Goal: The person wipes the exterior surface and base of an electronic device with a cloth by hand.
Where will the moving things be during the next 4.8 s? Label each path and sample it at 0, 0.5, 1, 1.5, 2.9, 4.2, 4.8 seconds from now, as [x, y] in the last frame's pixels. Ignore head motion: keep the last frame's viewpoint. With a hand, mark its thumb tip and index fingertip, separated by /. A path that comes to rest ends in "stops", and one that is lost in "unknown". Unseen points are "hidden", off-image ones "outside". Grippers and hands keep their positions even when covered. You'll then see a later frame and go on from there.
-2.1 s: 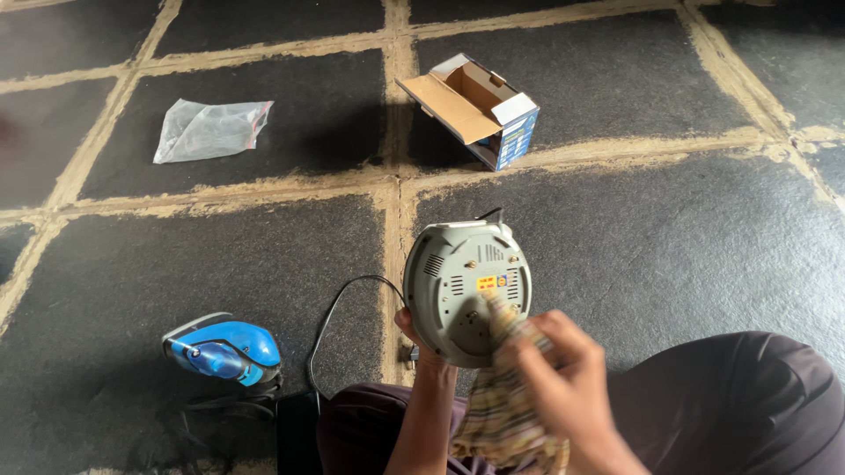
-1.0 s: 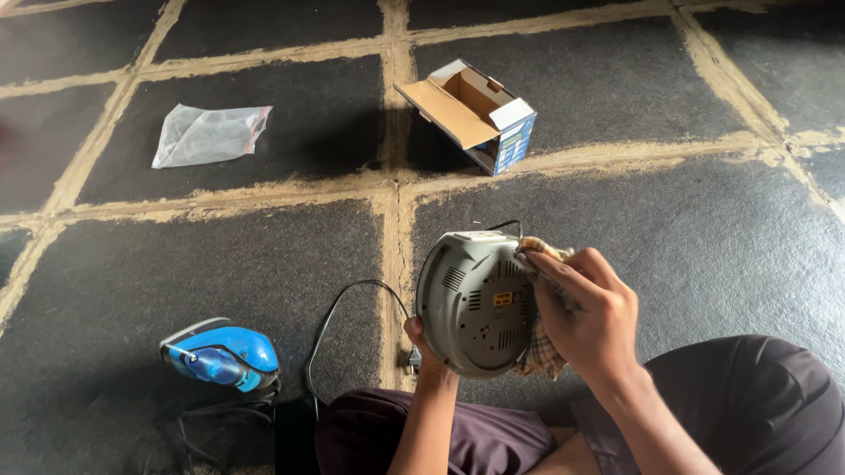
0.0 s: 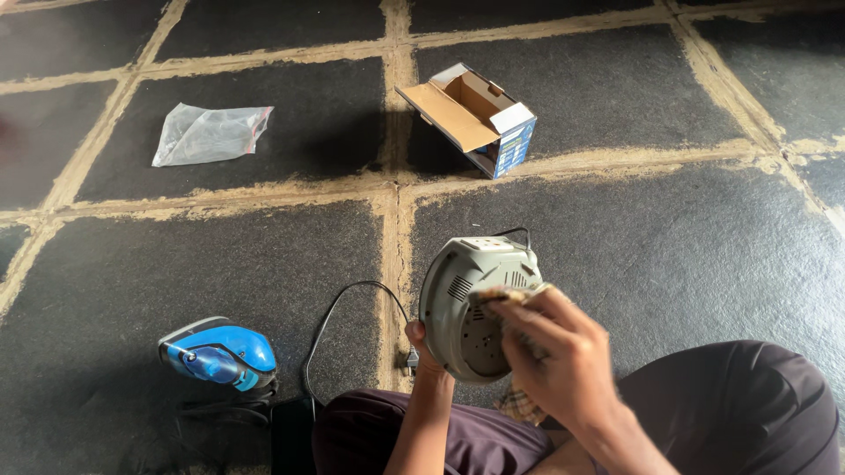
yellow plaid cloth: [515, 346] [518, 311] [542, 303] [529, 301] [526, 328] [534, 343] [576, 335]
right hand: [506, 331]/[490, 303] [517, 299]/[499, 275] [548, 274]/[548, 249] [526, 278]/[518, 256] [523, 295]/[508, 268] [504, 385]/[473, 363] [547, 369]/[514, 349]

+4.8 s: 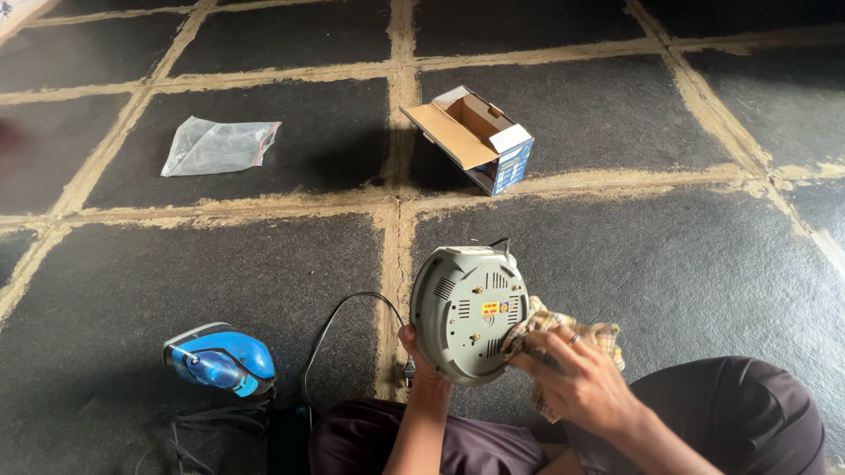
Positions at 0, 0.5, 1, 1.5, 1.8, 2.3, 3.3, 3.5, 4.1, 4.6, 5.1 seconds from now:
yellow plaid cloth: [570, 343] [554, 312] [533, 372] [578, 424] [640, 424] [546, 299] [513, 289] [512, 338] [503, 267] [517, 298] [545, 343]
right hand: [542, 376]/[510, 355] [553, 313]/[530, 304] [536, 357]/[514, 333] [611, 409]/[604, 380] [682, 404]/[672, 381] [564, 267]/[572, 244] [507, 327]/[501, 286] [524, 348]/[518, 315] [510, 296]/[495, 269] [519, 320]/[514, 290] [543, 320]/[540, 309]

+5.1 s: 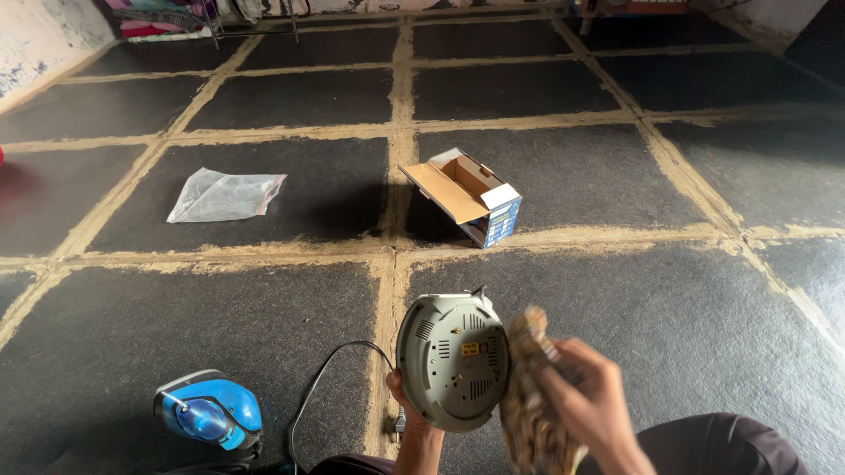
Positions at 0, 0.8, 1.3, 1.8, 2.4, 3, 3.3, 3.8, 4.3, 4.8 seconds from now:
yellow plaid cloth: [533, 396] [508, 353] [512, 395] [506, 423] [490, 450] [515, 351] [504, 332] [508, 386] [543, 425] [555, 420]
left hand: [399, 372]/[433, 346] [394, 381]/[429, 356] [390, 377]/[428, 347] [393, 377]/[428, 344] [392, 370]/[428, 336] [412, 374]/[453, 346] [411, 370]/[456, 344] [410, 372]/[447, 352] [406, 374]/[441, 347] [395, 377]/[434, 344]
right hand: [532, 372]/[529, 360] [508, 332]/[503, 328] [516, 360]/[508, 363] [515, 389]/[510, 395] [501, 420]/[500, 422] [516, 349]/[514, 328] [487, 384]/[478, 350] [486, 448]/[480, 419] [571, 384]/[553, 378] [589, 361]/[569, 363]

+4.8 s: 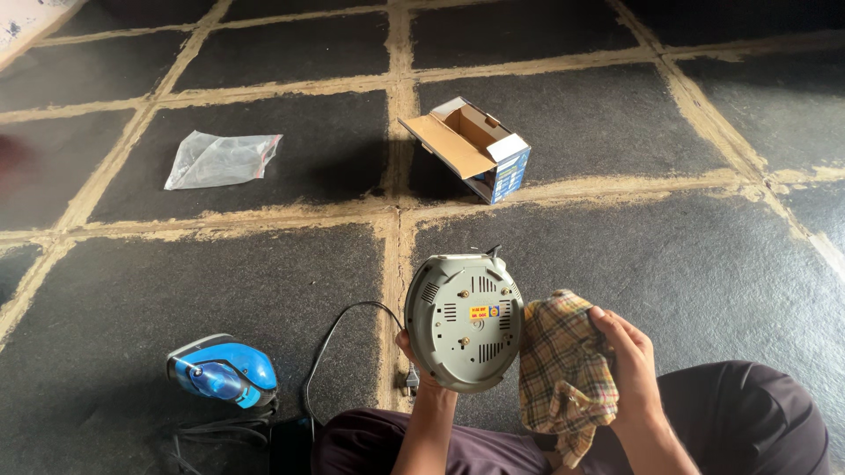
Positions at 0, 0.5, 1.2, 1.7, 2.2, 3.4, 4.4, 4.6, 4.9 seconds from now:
yellow plaid cloth: [564, 372] [513, 322] [518, 399] [561, 380] [517, 363] [481, 385] [531, 387] [565, 358] [524, 344]
left hand: [403, 337]/[440, 303] [406, 338]/[447, 306] [406, 334]/[443, 302] [406, 336]/[440, 305] [406, 336]/[441, 307] [418, 325]/[464, 313] [408, 324]/[444, 293] [402, 328]/[438, 295] [413, 324]/[448, 298]
right hand: [599, 314]/[578, 317] [503, 326]/[510, 305] [525, 386]/[524, 358] [565, 347]/[562, 327] [515, 372]/[508, 347] [473, 385]/[472, 358] [548, 344]/[543, 332] [610, 315]/[581, 312] [560, 333]/[544, 303]

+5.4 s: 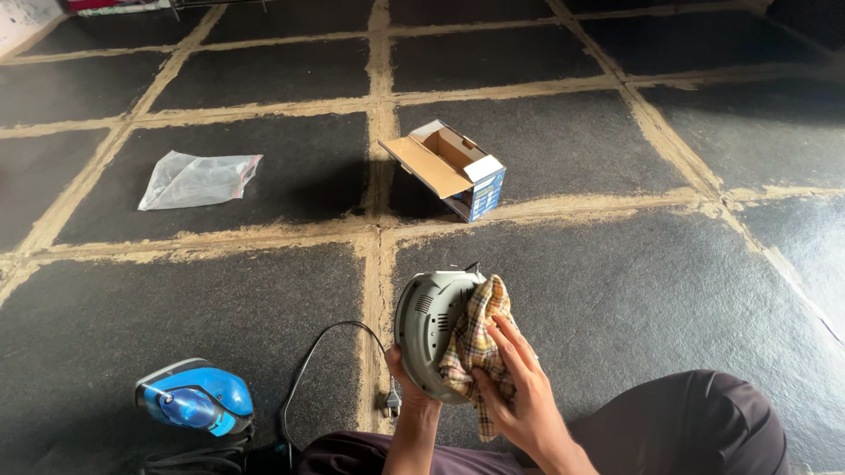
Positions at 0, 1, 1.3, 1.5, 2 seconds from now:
round grey electronic device with power cord: [442, 335] [450, 319] [455, 315] [457, 313] [449, 315]
yellow plaid cloth: [478, 346] [460, 375] [454, 354] [478, 354] [482, 338]
left hand: [397, 344]/[432, 317] [406, 337]/[446, 318] [419, 334]/[454, 317] [436, 333]/[451, 294] [453, 341]/[420, 289]
right hand: [475, 377]/[483, 325] [465, 407]/[467, 355] [454, 387]/[463, 340] [471, 382]/[488, 347] [477, 346]/[498, 304]

